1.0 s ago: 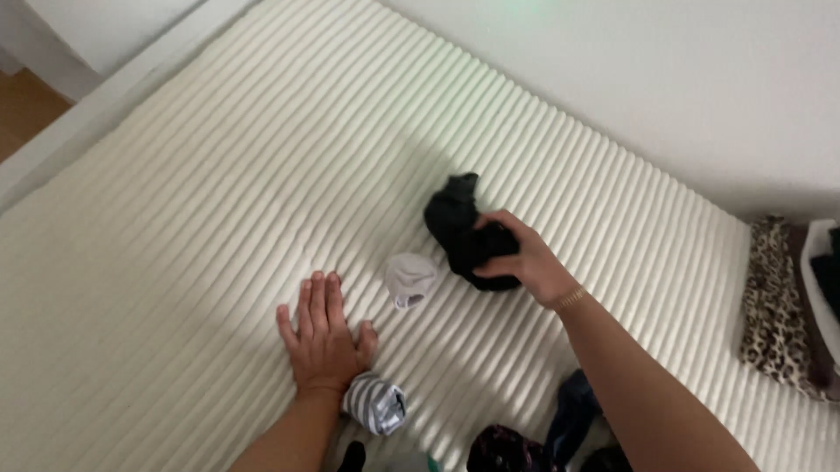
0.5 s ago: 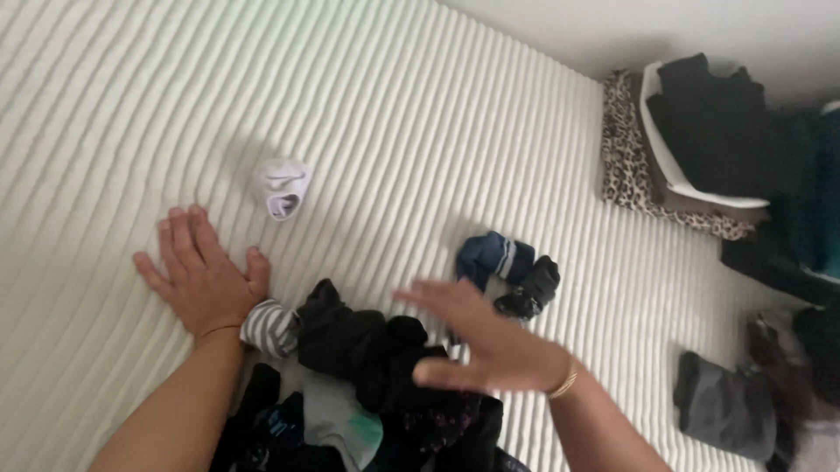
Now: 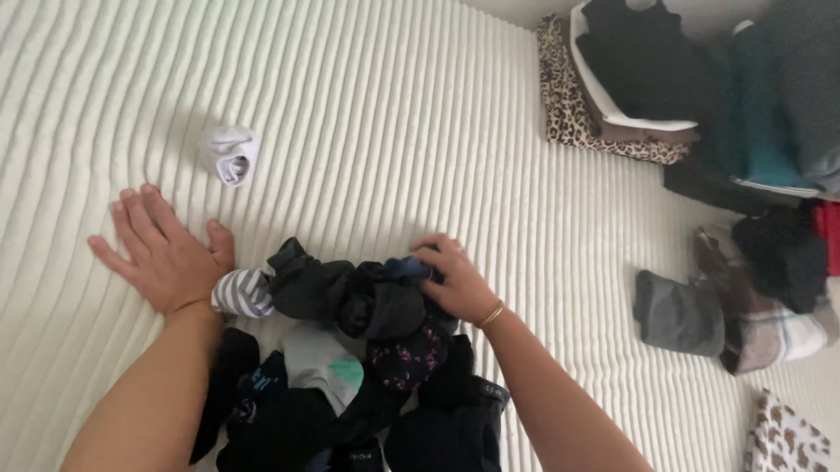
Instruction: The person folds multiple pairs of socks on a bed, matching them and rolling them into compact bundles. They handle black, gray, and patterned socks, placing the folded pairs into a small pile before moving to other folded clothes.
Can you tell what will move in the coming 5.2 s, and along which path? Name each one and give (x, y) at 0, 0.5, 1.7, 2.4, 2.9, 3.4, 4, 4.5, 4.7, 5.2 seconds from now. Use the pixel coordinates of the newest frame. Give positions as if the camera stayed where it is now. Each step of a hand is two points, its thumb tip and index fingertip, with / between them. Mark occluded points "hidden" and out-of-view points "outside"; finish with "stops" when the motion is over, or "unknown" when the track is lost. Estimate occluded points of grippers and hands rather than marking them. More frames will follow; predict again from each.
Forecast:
blue striped socks: (409, 269) (426, 263) stops
stack of folded black, white and brown shirts: (640, 68) (640, 68) (640, 68) (645, 86) (624, 279) (638, 380) (674, 428) (706, 463) (676, 442) (645, 408)
folded leopard print garment: (577, 111) (577, 111) (577, 111) (564, 135) (524, 317) (467, 389) (520, 446) outside (537, 469) (538, 470)
folded black pants: hidden hidden hidden hidden (580, 162) (538, 200) (568, 210) stops
left hand: (210, 227)/(145, 190) (168, 266)/(174, 267) (547, 150)/(537, 145) (568, 152)/(539, 158) (530, 344)/(514, 328) (471, 412)/(472, 434) (503, 387)/(495, 380) (585, 423)/(531, 414) (555, 445)/(499, 430) outside
right hand: (420, 279)/(408, 262) outside unknown

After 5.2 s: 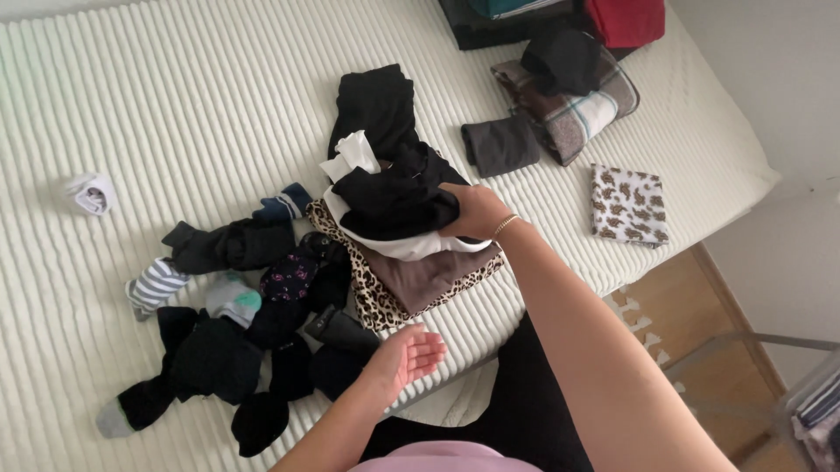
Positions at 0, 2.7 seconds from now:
right hand: (442, 235)/(445, 207) (444, 207)/(404, 196)

